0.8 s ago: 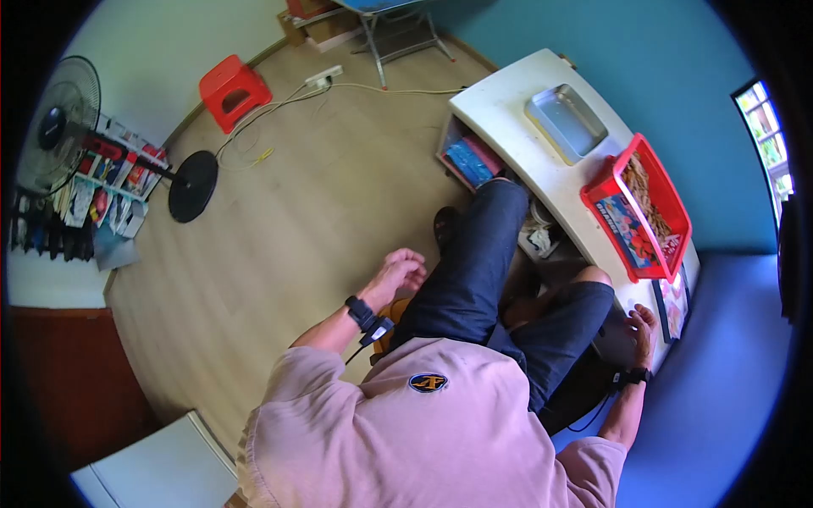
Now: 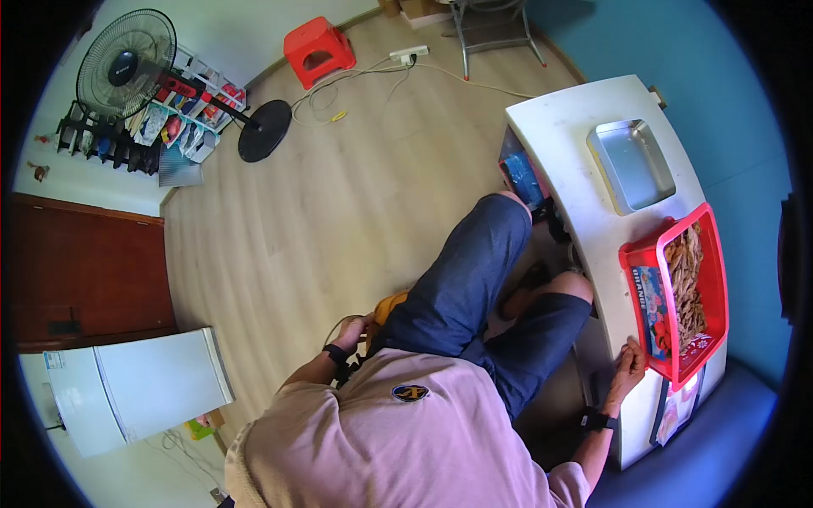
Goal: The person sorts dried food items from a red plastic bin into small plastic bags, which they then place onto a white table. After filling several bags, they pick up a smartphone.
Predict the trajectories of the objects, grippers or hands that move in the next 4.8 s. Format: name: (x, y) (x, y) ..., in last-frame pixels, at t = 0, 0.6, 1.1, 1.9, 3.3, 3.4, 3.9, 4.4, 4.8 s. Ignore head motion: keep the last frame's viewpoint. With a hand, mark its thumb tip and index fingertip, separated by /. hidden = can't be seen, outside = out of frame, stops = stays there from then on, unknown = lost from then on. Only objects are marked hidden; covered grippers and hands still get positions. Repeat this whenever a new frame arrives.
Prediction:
left hand: (371, 317)/(375, 322) (493, 236)/(488, 231) (377, 295)/(375, 297) (506, 263)/(508, 264) (567, 289)/(571, 281) (573, 292)/(573, 281) (579, 298)/(579, 282) (577, 284)/(575, 269) (572, 278)/(567, 270)
right hand: (629, 348)/(629, 339) (628, 353)/(629, 341) (629, 351)/(630, 340) (617, 356)/(626, 348) (455, 474)/(456, 469) (451, 496)/(452, 492) (392, 506)/(400, 498) (462, 482)/(470, 473) (499, 484)/(508, 474)

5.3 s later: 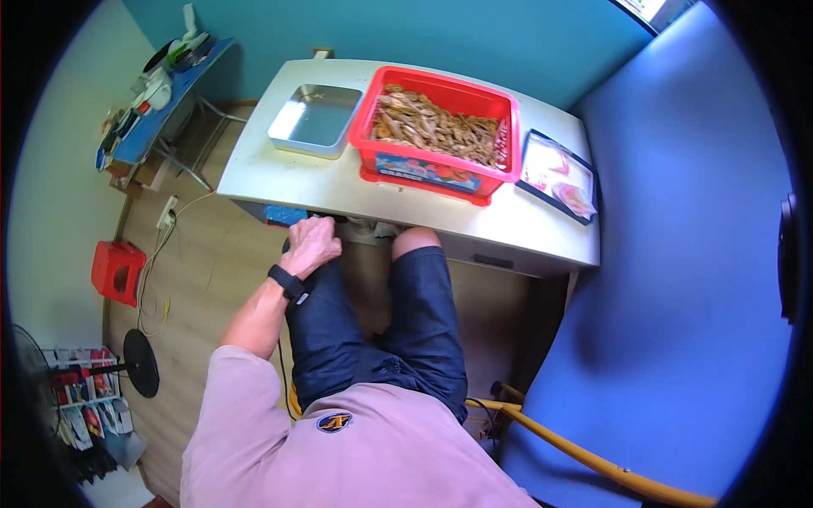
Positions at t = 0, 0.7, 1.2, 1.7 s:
left hand: (333, 239)/(326, 236) (381, 285)/(385, 286) (361, 261)/(364, 267) (334, 263)/(351, 259)
right hand: (496, 397)/(502, 374) (460, 408)/(483, 380) (436, 427)/(472, 395) (397, 370)/(443, 304)

